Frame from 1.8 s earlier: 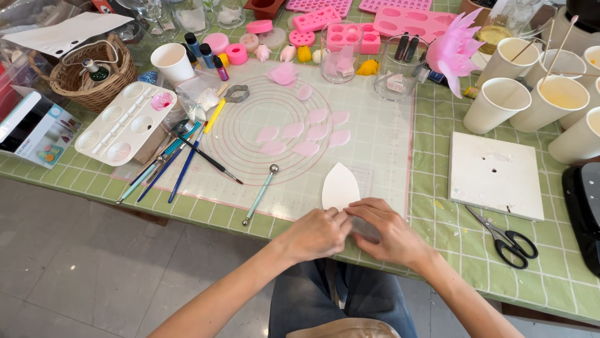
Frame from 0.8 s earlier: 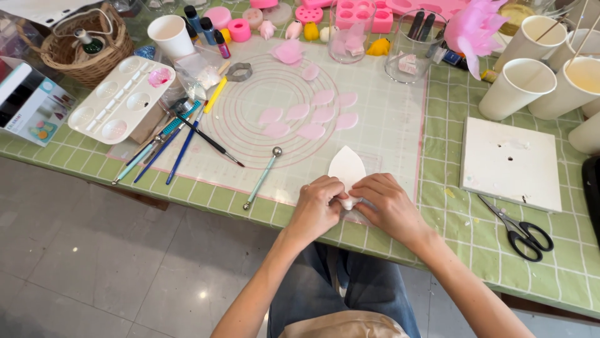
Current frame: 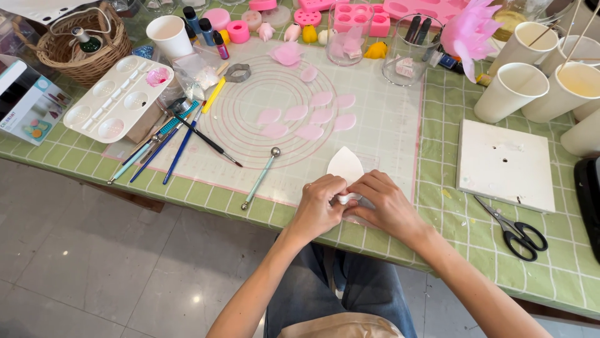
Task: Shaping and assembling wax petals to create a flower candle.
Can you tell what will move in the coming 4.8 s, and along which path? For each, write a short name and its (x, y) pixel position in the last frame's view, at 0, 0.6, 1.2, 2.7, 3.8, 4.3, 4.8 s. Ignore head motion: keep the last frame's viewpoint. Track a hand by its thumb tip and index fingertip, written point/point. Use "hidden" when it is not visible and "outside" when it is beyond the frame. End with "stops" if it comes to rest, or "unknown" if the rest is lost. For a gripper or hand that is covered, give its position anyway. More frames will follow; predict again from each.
white petal veiner mold half: (345, 201) (347, 197) (346, 198) (350, 187) stops
left hand: (352, 200)/(339, 197) (337, 195)/(338, 189) (347, 209)/(339, 184) (332, 184)/(335, 180) (343, 188)/(339, 177) (345, 186)/(340, 178) (332, 183)/(332, 179)
right hand: (352, 207)/(349, 192) (355, 202)/(351, 189) (359, 197)/(354, 186) (360, 192)/(353, 175) stops

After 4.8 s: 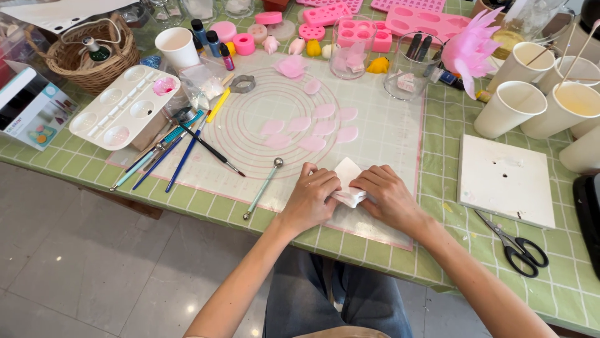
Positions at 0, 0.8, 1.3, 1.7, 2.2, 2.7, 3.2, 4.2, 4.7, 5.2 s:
left hand: (336, 195)/(337, 191) (348, 207)/(338, 198) (344, 206)/(338, 198) (343, 201)/(346, 193) (356, 206)/(347, 199) (341, 206)/(344, 197) (338, 200)/(343, 194) (339, 198)/(343, 185) (349, 201)/(350, 187) (343, 200)/(346, 186)
right hand: (363, 202)/(353, 186) (365, 205)/(359, 193) (362, 209)/(359, 198) (360, 206)/(359, 194) (357, 209)/(362, 199) (357, 206)/(355, 191) (359, 207)/(353, 192) (368, 198)/(356, 186) stops

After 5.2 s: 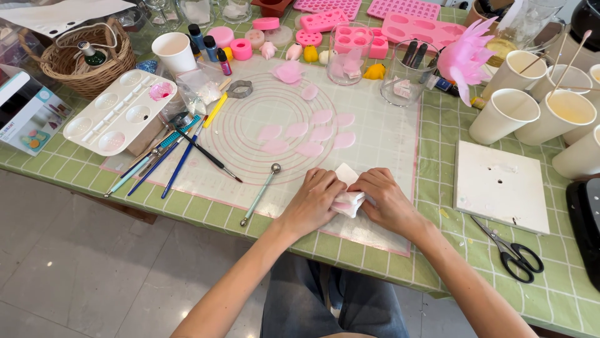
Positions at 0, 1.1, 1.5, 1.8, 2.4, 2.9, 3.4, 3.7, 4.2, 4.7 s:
white petal veiner mold half: (347, 176) (349, 187) (353, 188) (354, 194) (349, 205) (316, 184) (306, 231) stops
white petal veiner mold half: (352, 209) (357, 217) (360, 217) (362, 218) (356, 215) (350, 213) (349, 211) (354, 209) stops
pink wax petal: hidden hidden hidden hidden hidden (349, 210) (349, 210) (351, 212) (318, 180) (384, 228)
left hand: (340, 206)/(343, 192) (336, 205)/(338, 202) (339, 203)/(345, 199) (348, 208)/(340, 203) (349, 246)/(338, 216) (298, 181)/(302, 176) (342, 241)/(334, 221) (348, 231)/(341, 221) (311, 184)/(312, 181) (377, 239)/(370, 229)
right hand: (364, 203)/(351, 192) (358, 210)/(355, 198) (359, 214)/(362, 194) (362, 218)/(347, 220) (361, 223)/(346, 219) (357, 236)/(348, 215) (357, 233)/(352, 227) (357, 235)/(354, 229) (363, 239)/(362, 238) (429, 197)/(365, 178)

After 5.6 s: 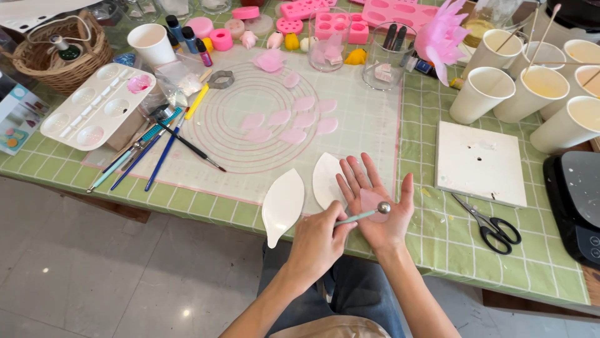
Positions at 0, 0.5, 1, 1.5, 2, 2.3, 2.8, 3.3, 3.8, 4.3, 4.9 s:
teal ball tool with metal ends: (357, 217) (362, 212) (353, 206) (351, 212) (349, 210) (349, 211) (350, 205) (366, 217) (370, 226) (362, 212) (359, 203)
left hand: (353, 222)/(340, 221) (358, 218)/(347, 222) (346, 213)/(345, 232) (346, 218)/(336, 220) (340, 212)/(334, 224) (343, 216)/(334, 215) (342, 206)/(332, 210) (359, 228)/(361, 217) (362, 237)/(365, 229) (353, 217)/(350, 218) (353, 207)/(339, 215)
right hand: (414, 174)/(361, 154) (408, 181)/(380, 162) (417, 181)/(376, 161) (416, 179)/(375, 159) (411, 178)/(367, 162) (420, 171)/(371, 154) (417, 173)/(374, 156) (419, 175)/(371, 158) (419, 175)/(375, 158) stops

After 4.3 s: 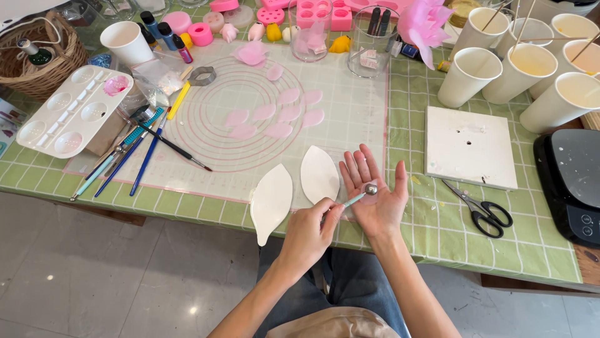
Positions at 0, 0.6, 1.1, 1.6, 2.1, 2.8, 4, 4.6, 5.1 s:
pink wax petal: (370, 192) (365, 192) (365, 195) (366, 192) (362, 190) (347, 195) (344, 212) stops
teal ball tool with metal ends: (349, 203) (345, 194) (341, 198) (341, 193) (328, 188) (237, 185) stops
left hand: (340, 209)/(338, 210) (341, 198)/(327, 207) (344, 205)/(331, 202) (335, 196)/(329, 201) (324, 191)/(315, 201) (294, 180)/(290, 175) (327, 210)/(335, 198) (330, 204)/(333, 196) (330, 199)/(333, 197)
right hand: (405, 162)/(362, 147) (390, 163)/(362, 151) (392, 163)/(357, 151) (393, 162)/(360, 150) (389, 162)/(358, 150) (352, 207)/(338, 149) (349, 200)/(328, 208) stops

